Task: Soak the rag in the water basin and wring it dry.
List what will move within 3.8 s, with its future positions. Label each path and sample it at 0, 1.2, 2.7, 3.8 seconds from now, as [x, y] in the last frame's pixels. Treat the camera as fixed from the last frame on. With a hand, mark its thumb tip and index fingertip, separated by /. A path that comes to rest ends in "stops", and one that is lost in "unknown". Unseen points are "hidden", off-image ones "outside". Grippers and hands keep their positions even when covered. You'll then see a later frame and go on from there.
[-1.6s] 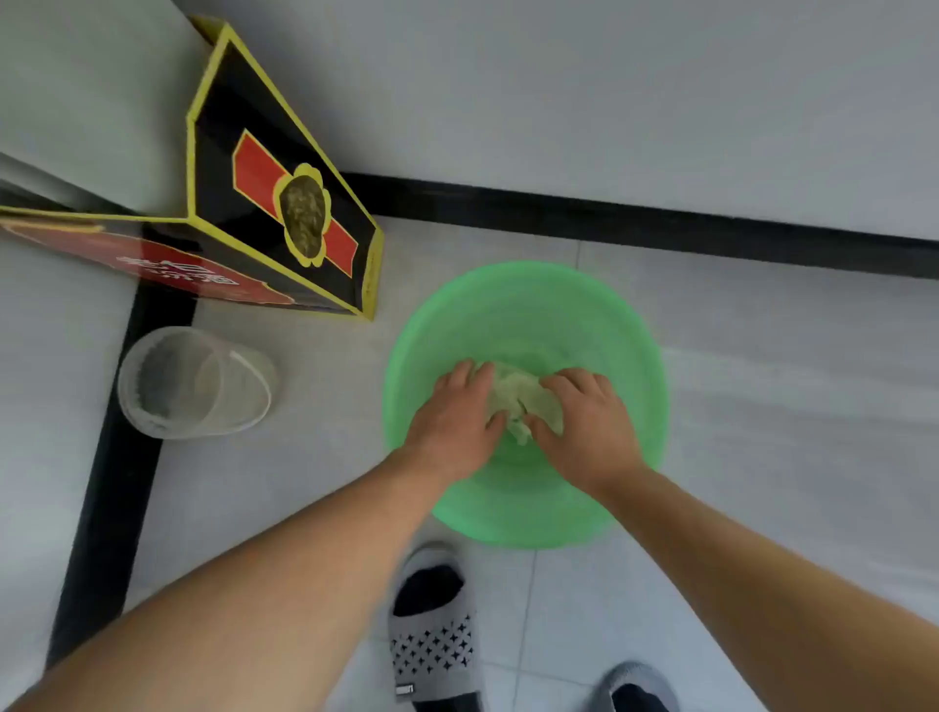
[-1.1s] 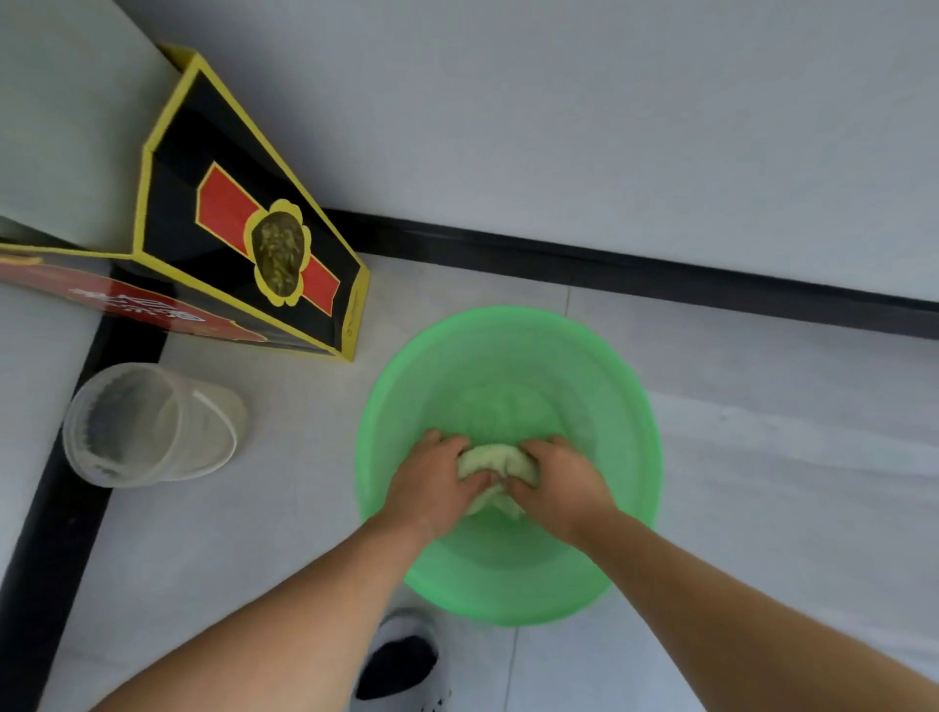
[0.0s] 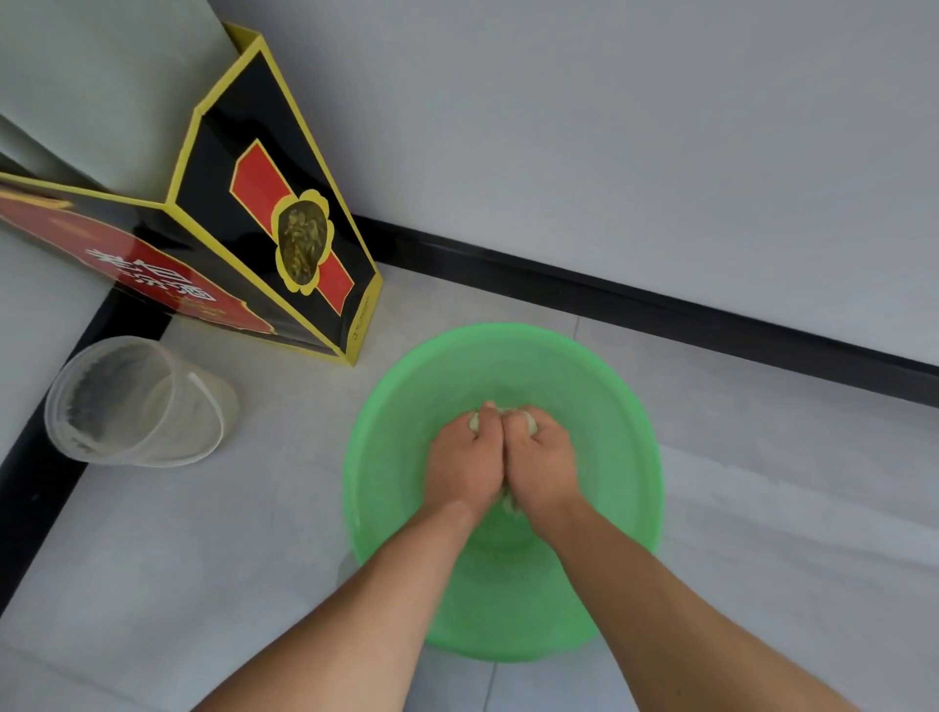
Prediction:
light green rag: [503, 429] [492, 436] [497, 468] hidden
left hand: [486, 402]/[501, 438] [475, 414]/[484, 455] [488, 435]/[481, 454] unknown

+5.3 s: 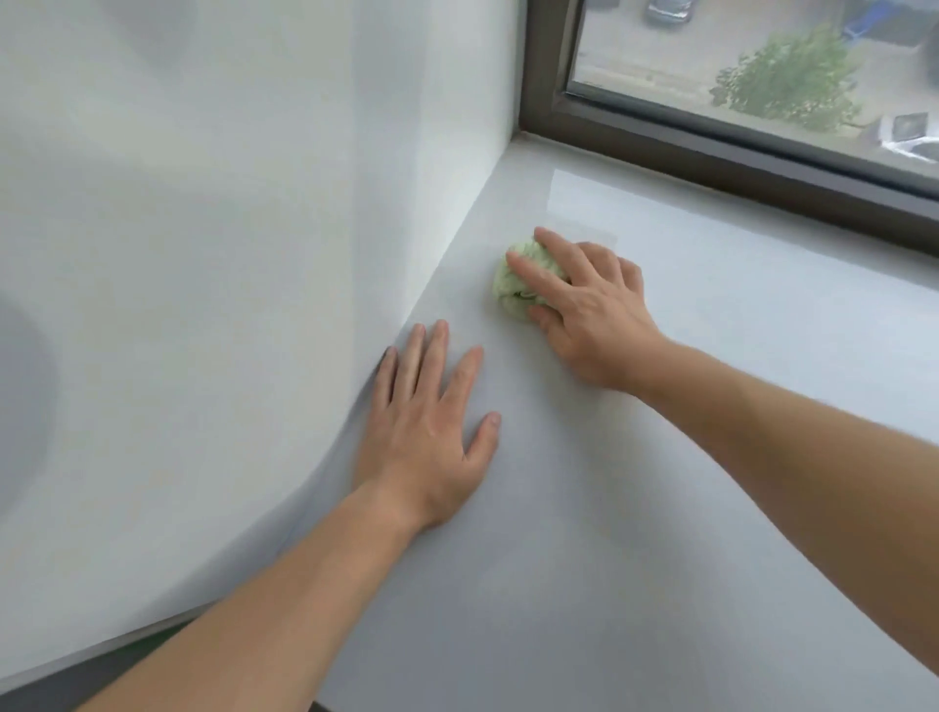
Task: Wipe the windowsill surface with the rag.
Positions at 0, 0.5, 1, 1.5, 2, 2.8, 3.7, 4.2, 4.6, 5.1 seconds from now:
light green rag: [531, 279] [523, 172] [533, 170] [570, 210] [482, 373] [412, 361] [392, 530] [344, 617] [317, 660] [406, 681]
left hand: [488, 413]/[468, 347] [485, 414]/[467, 350] [486, 416]/[467, 352] [486, 417]/[467, 351] [447, 461]/[417, 415] [425, 572]/[376, 505] [451, 680]/[359, 658] outside outside outside
right hand: [534, 304]/[513, 256] [530, 192]/[511, 153] [534, 192]/[517, 153] [574, 238]/[561, 193] [496, 412]/[471, 362] [425, 387]/[402, 333] [426, 537]/[359, 520] [387, 609]/[309, 621] [356, 662]/[286, 666] [447, 672]/[380, 692]

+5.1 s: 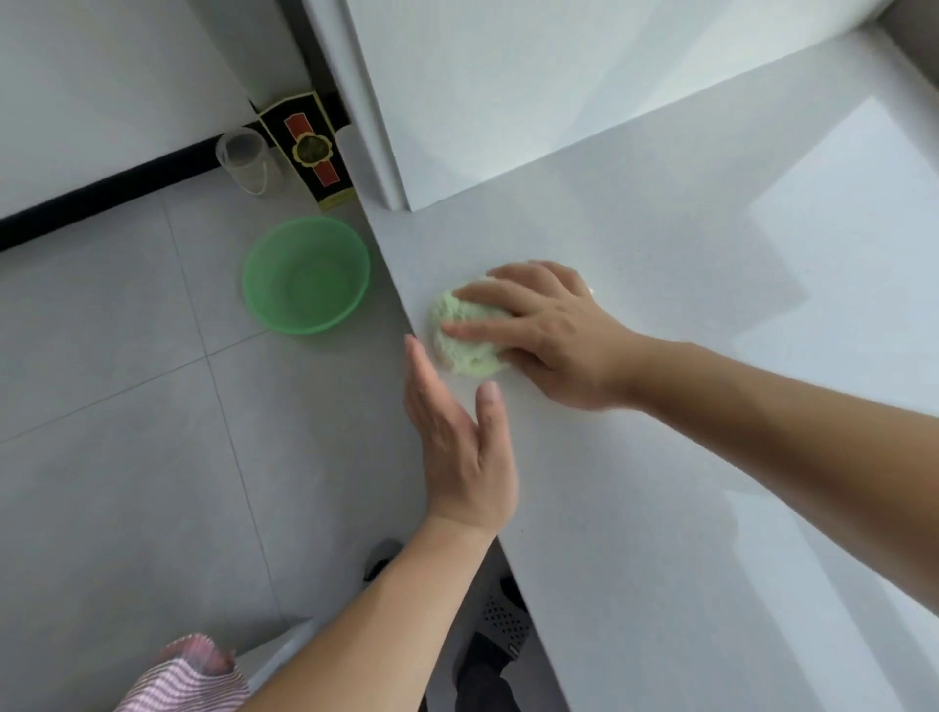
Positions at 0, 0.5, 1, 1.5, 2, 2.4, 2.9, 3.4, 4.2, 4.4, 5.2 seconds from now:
light green rag: [472, 327] [781, 199] [929, 193] [830, 228] [848, 249] [761, 265] [763, 308] [656, 353] [500, 428] [697, 506] [853, 411]
left hand: [485, 380]/[413, 345] [650, 275]/[630, 236] [715, 265]/[718, 218] [715, 266]/[715, 220] [708, 264]/[714, 220] [713, 226]/[705, 194] [605, 275]/[625, 219] [609, 271]/[634, 227] [600, 291]/[634, 250] [623, 329]/[655, 296] [697, 344]/[728, 284]
right hand: [502, 343]/[452, 321] [771, 227]/[777, 175] [922, 219]/[935, 171] [823, 261]/[832, 211] [840, 276]/[859, 230] [749, 304]/[768, 252] [742, 345]/[771, 293] [633, 396]/[660, 340] [472, 472]/[504, 410] [646, 511]/[711, 490] [821, 445]/[860, 393]

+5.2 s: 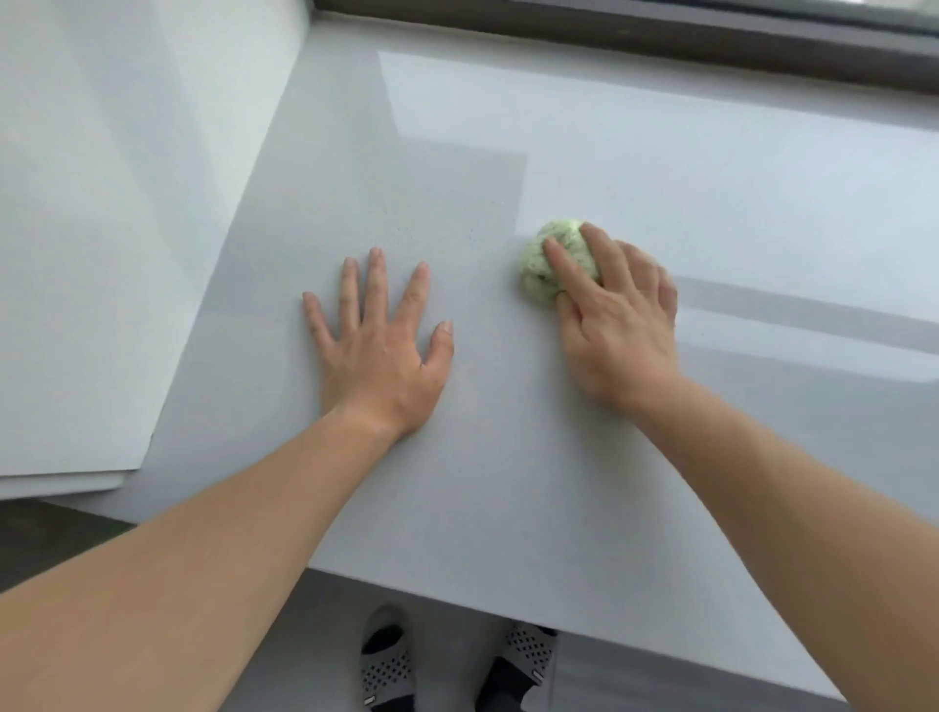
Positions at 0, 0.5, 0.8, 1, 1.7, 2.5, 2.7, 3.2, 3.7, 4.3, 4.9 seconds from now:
light green rag: [562, 261] [567, 162] [519, 159] [564, 72] [596, 63] [652, 99] [575, 172] [568, 259] [567, 344] [605, 415] [568, 546]
left hand: [441, 323]/[415, 262] [445, 312]/[418, 267] [471, 202]/[451, 153] [477, 211]/[451, 154] [478, 212]/[453, 158] [481, 213]/[454, 156] [481, 212]/[454, 155] [493, 334]/[479, 285] [492, 343]/[479, 285] [494, 355]/[489, 317] [507, 382]/[509, 329]
right hand: [571, 298]/[553, 246] [566, 191]/[560, 142] [534, 184]/[515, 139] [558, 101]/[559, 54] [602, 88]/[596, 41] [649, 125]/[650, 81] [578, 209]/[572, 158] [573, 302]/[555, 251] [587, 391]/[559, 334] [607, 464]/[598, 399] [574, 604]/[560, 530]

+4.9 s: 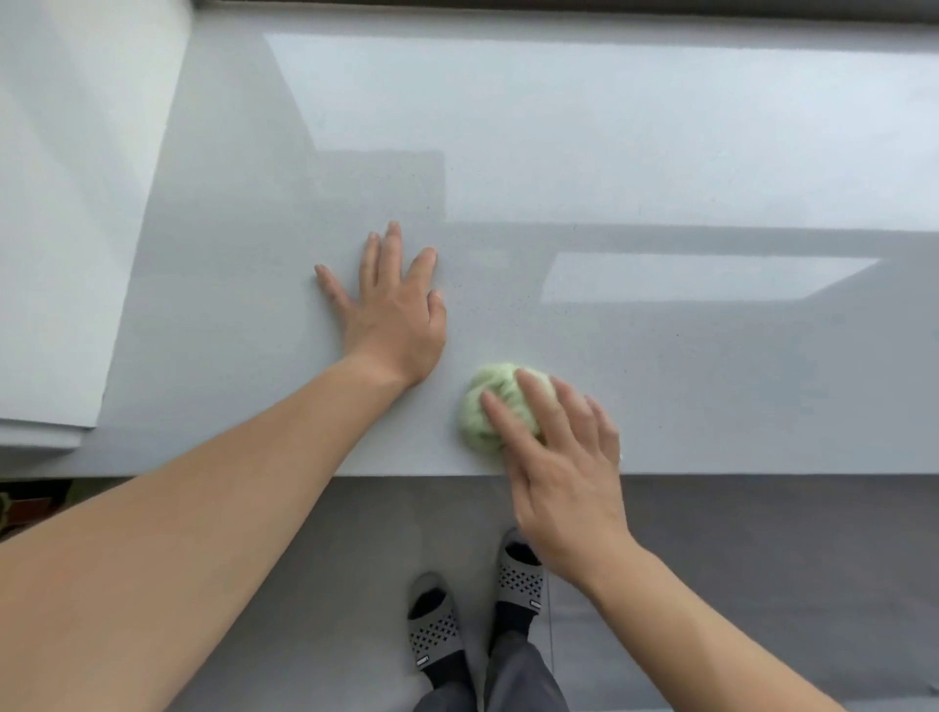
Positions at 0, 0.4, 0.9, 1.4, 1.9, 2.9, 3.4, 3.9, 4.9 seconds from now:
light green rag: [505, 407] [567, 324] [546, 245] [541, 176] [554, 72] [600, 40] [637, 41] [643, 109] [621, 269]
left hand: [431, 289]/[426, 248] [468, 252]/[449, 225] [480, 250]/[453, 202] [479, 238]/[456, 214] [489, 121]/[464, 92] [500, 126]/[466, 88] [500, 126]/[466, 87] [500, 131]/[467, 93] [550, 285]/[521, 234]
right hand: [520, 454]/[495, 393] [567, 365]/[561, 306] [555, 284]/[534, 235] [557, 204]/[533, 163] [563, 96]/[546, 56] [605, 62]/[594, 28] [635, 64]/[634, 30] [640, 140]/[638, 101] [636, 309]/[613, 260]

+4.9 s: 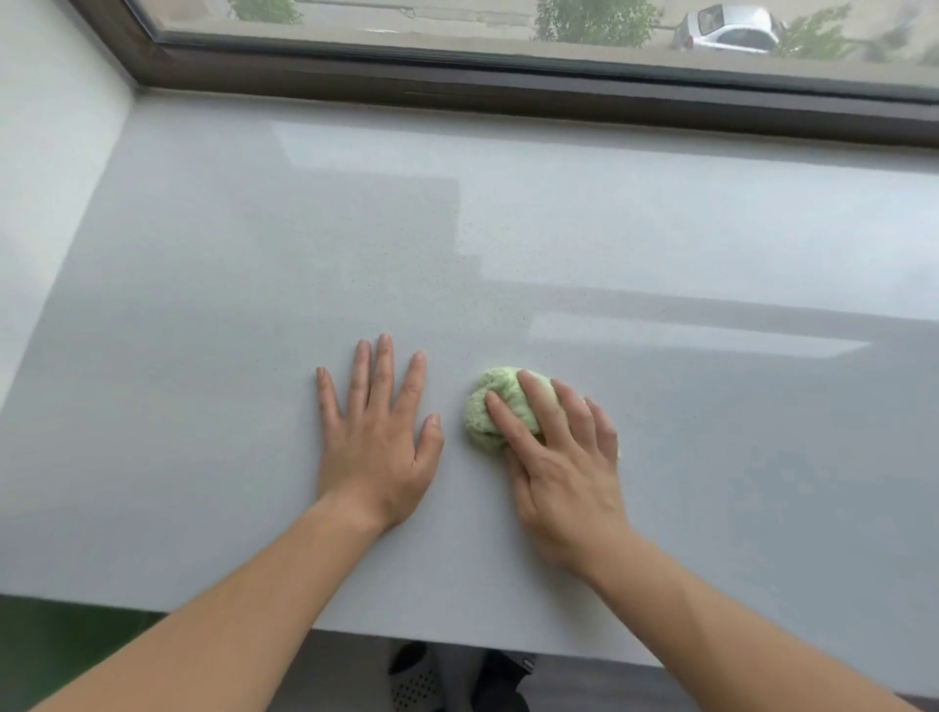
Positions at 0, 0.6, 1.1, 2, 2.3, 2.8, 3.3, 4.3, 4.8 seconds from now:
light green rag: [506, 408] [518, 475] [607, 515] [656, 312] [603, 311] [623, 213] [615, 143] [680, 185] [661, 291]
left hand: [430, 418]/[413, 356] [433, 424]/[423, 367] [440, 431]/[433, 376] [500, 387]/[478, 329] [500, 386]/[477, 330] [530, 274]/[504, 234] [533, 265]/[498, 221] [535, 265]/[501, 217] [584, 321]/[550, 279]
right hand: [517, 452]/[497, 398] [530, 517]/[514, 460] [598, 556]/[598, 496] [651, 342]/[655, 294] [607, 343]/[594, 297] [628, 240]/[616, 199] [607, 167]/[606, 131] [678, 206]/[678, 173] [668, 327]/[652, 283]

